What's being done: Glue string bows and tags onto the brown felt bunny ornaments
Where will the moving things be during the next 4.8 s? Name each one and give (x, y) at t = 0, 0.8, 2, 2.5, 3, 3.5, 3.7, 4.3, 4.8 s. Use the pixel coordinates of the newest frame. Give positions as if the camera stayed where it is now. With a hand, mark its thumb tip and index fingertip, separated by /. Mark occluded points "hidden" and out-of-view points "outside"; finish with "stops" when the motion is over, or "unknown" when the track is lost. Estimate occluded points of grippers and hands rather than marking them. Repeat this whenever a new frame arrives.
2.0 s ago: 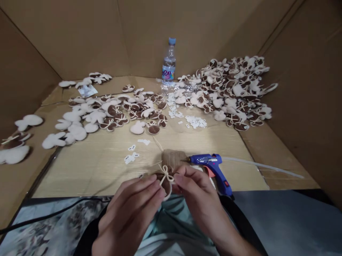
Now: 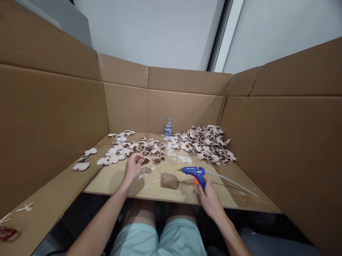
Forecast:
blue hot glue gun: (197, 174) (190, 181) (192, 177) (191, 182) stops
brown felt bunny ornament: (144, 161) (160, 178) (155, 176) (139, 165) (141, 167) (154, 175) (156, 176) (155, 180) (157, 183)
small white tag: (146, 186) (146, 186) (146, 186) (146, 186) (151, 189) (157, 192) (160, 193) (165, 198) (164, 196)
left hand: (145, 157)/(146, 158) (159, 187)/(159, 182) (156, 183)/(154, 178) (139, 171)/(138, 165) (137, 172)/(138, 165) (151, 180)/(152, 174) (152, 182)/(154, 175) (155, 192)/(155, 183) (158, 197)/(159, 188)
right hand: (199, 183)/(197, 176) (189, 194)/(191, 182) (192, 188)/(195, 178) (191, 188)/(197, 184) (146, 201)/(144, 191) (151, 196)/(147, 200) (160, 195)/(156, 196) (167, 202)/(169, 201) (168, 200)/(166, 200)

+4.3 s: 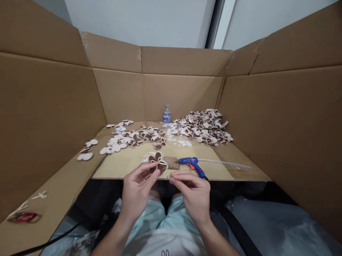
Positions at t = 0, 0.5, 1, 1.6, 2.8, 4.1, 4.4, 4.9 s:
blue hot glue gun: (192, 164) (192, 164) (192, 164) (192, 164) (192, 164) (194, 155) (187, 160) (188, 160)
brown felt bunny ornament: (158, 163) (161, 165) (162, 167) (163, 169) (176, 188) hidden hidden hidden
brown felt bunny ornament: (158, 146) (158, 146) (158, 146) (158, 146) (158, 146) (159, 154) (161, 158) (161, 160)
left hand: (160, 172)/(159, 164) (163, 175)/(163, 168) (165, 179)/(163, 172) (164, 179)/(161, 172) (159, 177)/(156, 181) (160, 156)/(159, 156) (164, 165)/(163, 160) (163, 167)/(163, 161)
right hand: (172, 179)/(173, 178) (172, 177)/(170, 177) (169, 174)/(174, 173) (172, 177)/(176, 170) (183, 175)/(180, 175) (194, 163)/(192, 159) (187, 171)/(189, 161) (189, 170)/(190, 160)

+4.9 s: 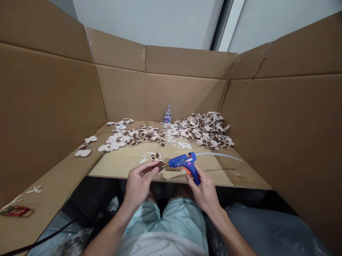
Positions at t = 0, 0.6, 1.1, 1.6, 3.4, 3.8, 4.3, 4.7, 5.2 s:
blue hot glue gun: (186, 163) (188, 162) (189, 162) (194, 162) (194, 170) stops
brown felt bunny ornament: (158, 161) (158, 162) (157, 162) (151, 158) (122, 157) (123, 157) (124, 159) (127, 161) (125, 163)
small white tag: hidden hidden hidden hidden hidden (149, 154) (149, 162) (147, 164) (145, 168)
left hand: (160, 168)/(160, 162) (159, 169)/(159, 163) (159, 169)/(159, 164) (152, 164)/(153, 159) (132, 157)/(135, 152) (134, 157)/(137, 152) (140, 165)/(142, 156) (144, 167)/(145, 159) (143, 169)/(141, 170)
right hand: (187, 174)/(189, 163) (190, 173)/(191, 162) (191, 173)/(192, 162) (193, 170)/(196, 166) (144, 158)/(146, 154) (148, 154)/(150, 153) (149, 165)/(151, 163) (148, 164)/(149, 164) (148, 167)/(155, 166)

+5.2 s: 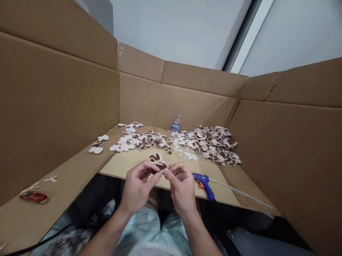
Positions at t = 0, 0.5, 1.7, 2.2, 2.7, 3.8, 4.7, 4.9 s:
blue hot glue gun: (203, 182) (203, 182) (203, 182) (201, 177) (200, 178) (201, 174) stops
brown felt bunny ornament: (159, 163) (159, 168) (175, 198) hidden hidden hidden hidden hidden
brown felt bunny ornament: (169, 151) (169, 151) (169, 151) (169, 151) (171, 148) (167, 173) stops
small white tag: (163, 171) (165, 176) (178, 205) hidden hidden hidden hidden hidden
left hand: (161, 172)/(160, 172) (166, 176)/(155, 176) (158, 170)/(156, 172) (152, 162)/(150, 162) (174, 146)/(170, 148) (172, 173)/(166, 163) (174, 174)/(167, 169) (175, 174)/(168, 169)
right hand: (165, 171)/(171, 170) (177, 171)/(175, 170) (179, 196)/(177, 196) (206, 178)/(204, 175) (207, 185)/(204, 182) (201, 186)/(204, 174) stops

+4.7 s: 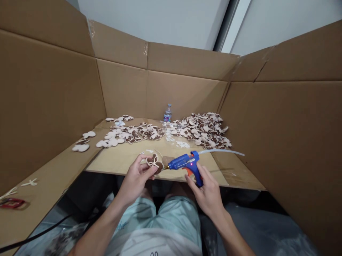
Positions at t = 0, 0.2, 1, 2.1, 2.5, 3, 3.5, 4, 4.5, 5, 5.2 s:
brown felt bunny ornament: (154, 164) (154, 164) (155, 165) (155, 165) (156, 166) (142, 155) (134, 152) (129, 151) (136, 154) (143, 159) (145, 159)
small white tag: hidden hidden hidden hidden hidden hidden hidden hidden (146, 172) (153, 169) (152, 167)
left hand: (159, 166)/(153, 161) (159, 166)/(154, 161) (159, 166)/(155, 161) (158, 166)/(154, 161) (159, 167)/(156, 161) (145, 156)/(142, 149) (137, 153)/(132, 153) (130, 152)/(129, 151) (137, 155)/(133, 156) (144, 162)/(138, 164) (146, 163)/(139, 165)
right hand: (189, 175)/(192, 161) (188, 175)/(191, 162) (191, 175)/(192, 163) (194, 174)/(193, 162) (191, 173)/(196, 161) (194, 171)/(198, 168) (178, 171)/(177, 167) (137, 180)/(136, 174) (148, 171)/(151, 171) (157, 170)/(163, 172) (157, 171)/(162, 172)

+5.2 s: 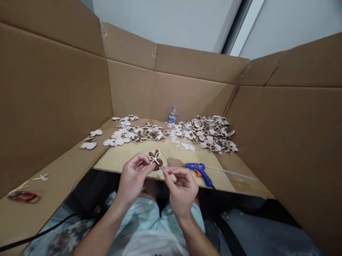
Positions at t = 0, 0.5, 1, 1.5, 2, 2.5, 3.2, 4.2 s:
brown felt bunny ornament: (156, 159) (157, 161) (160, 162) (160, 166) (161, 169) (159, 170) (160, 166) (153, 163)
small white tag: (162, 168) (162, 169) (164, 171) (165, 176) (165, 179) (165, 180) (165, 175) (156, 170)
left hand: (156, 164)/(149, 165) (157, 165)/(151, 167) (162, 171)/(153, 169) (164, 176)/(151, 173) (165, 181)/(151, 173) (165, 181)/(152, 173) (163, 174)/(151, 172) (156, 169)/(149, 167)
right hand: (166, 172)/(172, 174) (167, 171)/(171, 174) (167, 171)/(173, 170) (168, 175)/(175, 174) (171, 179)/(176, 174) (169, 182)/(174, 175) (162, 183)/(161, 185) (205, 163)/(203, 162)

